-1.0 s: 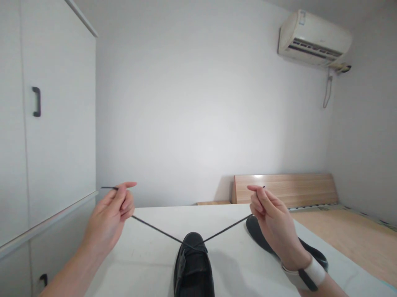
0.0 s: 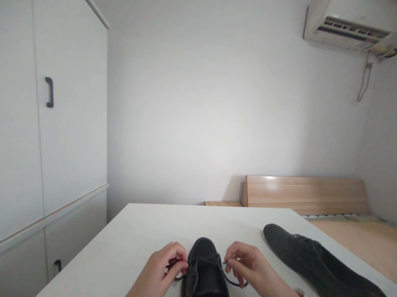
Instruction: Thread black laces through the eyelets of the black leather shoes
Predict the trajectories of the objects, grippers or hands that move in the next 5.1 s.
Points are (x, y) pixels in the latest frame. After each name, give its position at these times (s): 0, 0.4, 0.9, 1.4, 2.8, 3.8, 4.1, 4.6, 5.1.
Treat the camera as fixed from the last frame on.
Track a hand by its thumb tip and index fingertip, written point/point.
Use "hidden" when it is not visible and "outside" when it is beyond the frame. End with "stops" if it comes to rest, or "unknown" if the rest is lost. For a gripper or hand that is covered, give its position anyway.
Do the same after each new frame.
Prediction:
black shoelace: (208, 262) (207, 261) (209, 261) (211, 263) (214, 243) (207, 265) (210, 265) stops
left hand: (187, 257)/(189, 263) (190, 268)/(191, 275) (192, 270)/(198, 276) (203, 278)/(209, 273) (229, 207)/(222, 206) (158, 249)/(160, 253) (189, 272)/(195, 282) (189, 272)/(197, 283) (187, 280)/(204, 277)
right hand: (224, 257)/(225, 262) (225, 267)/(228, 275) (225, 266)/(225, 278) (224, 281)/(212, 275) (225, 201)/(218, 195) (265, 259)/(259, 263) (227, 273)/(233, 279) (232, 277)/(228, 282) (232, 285)/(215, 276)

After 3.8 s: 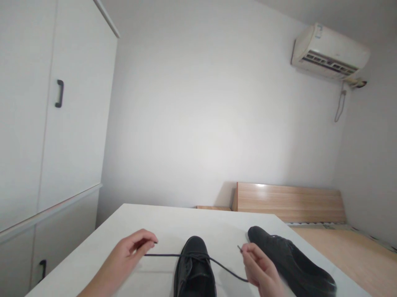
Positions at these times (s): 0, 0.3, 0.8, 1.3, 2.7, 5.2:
black shoelace: (197, 257) (200, 258) (199, 257) (199, 256) (203, 242) (200, 257)
left hand: (156, 242)/(157, 246) (181, 263)/(186, 271) (181, 264)/(188, 272) (180, 270)/(194, 268) (210, 226)/(208, 224) (185, 274)/(195, 280)
right hand: (245, 251)/(241, 256) (213, 263)/(218, 270) (217, 267)/(214, 271) (218, 276)/(203, 268) (207, 225)/(200, 222) unknown

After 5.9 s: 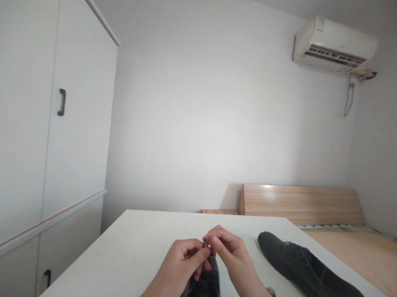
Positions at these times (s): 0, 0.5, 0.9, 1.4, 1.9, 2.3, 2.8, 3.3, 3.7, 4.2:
black shoelace: (206, 257) (205, 270) (205, 273) (202, 280) (199, 272) (207, 269) (202, 273) (199, 289) (202, 280) (198, 286)
left hand: (214, 247)/(211, 268) (208, 271)/(208, 272) unknown
right hand: (209, 241)/(204, 245) (218, 278)/(209, 280) (202, 269)/(202, 280) (220, 259)/(222, 269) (196, 282)/(201, 289) (209, 258)/(204, 266) (214, 254)/(209, 267) outside/(196, 275) (212, 284)/(211, 290) (208, 286)/(209, 288)

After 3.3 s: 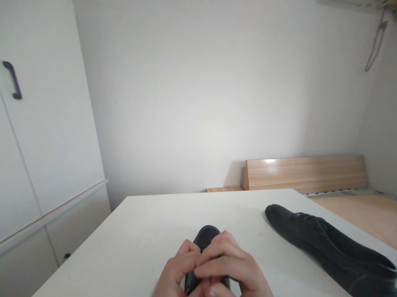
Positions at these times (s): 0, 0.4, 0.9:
black shoelace: (200, 279) (205, 264) (201, 271)
left hand: (214, 271)/(213, 280) (209, 262)/(209, 269) (201, 277)/(204, 273)
right hand: (205, 294)/(194, 269) (217, 267)/(216, 274) (213, 272)/(213, 275)

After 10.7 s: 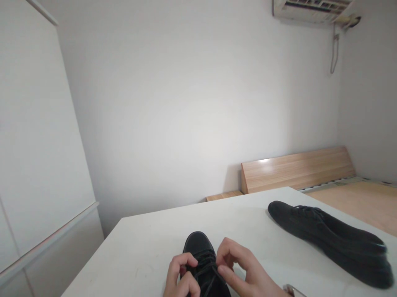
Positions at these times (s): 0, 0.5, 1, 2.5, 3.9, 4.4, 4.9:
right hand: (217, 263)/(222, 273) (214, 261)/(216, 268) (217, 257)/(219, 267) (223, 246)/(223, 251) (218, 252)/(217, 259) stops

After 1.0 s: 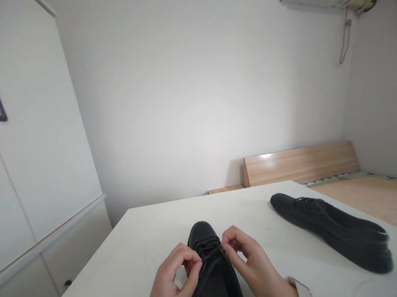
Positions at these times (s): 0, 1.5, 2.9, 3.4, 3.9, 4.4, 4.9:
left hand: (199, 258)/(200, 270) (195, 248)/(194, 254) (191, 246)/(194, 255) (196, 254)/(196, 265) (198, 250)/(194, 262) (197, 249)/(194, 256) (193, 244)/(190, 260)
right hand: (222, 242)/(223, 251) (227, 231)/(227, 237) (223, 237)/(221, 244) (221, 240)/(221, 247) (221, 237)/(223, 246) (222, 242)/(225, 239) (228, 230)/(228, 240)

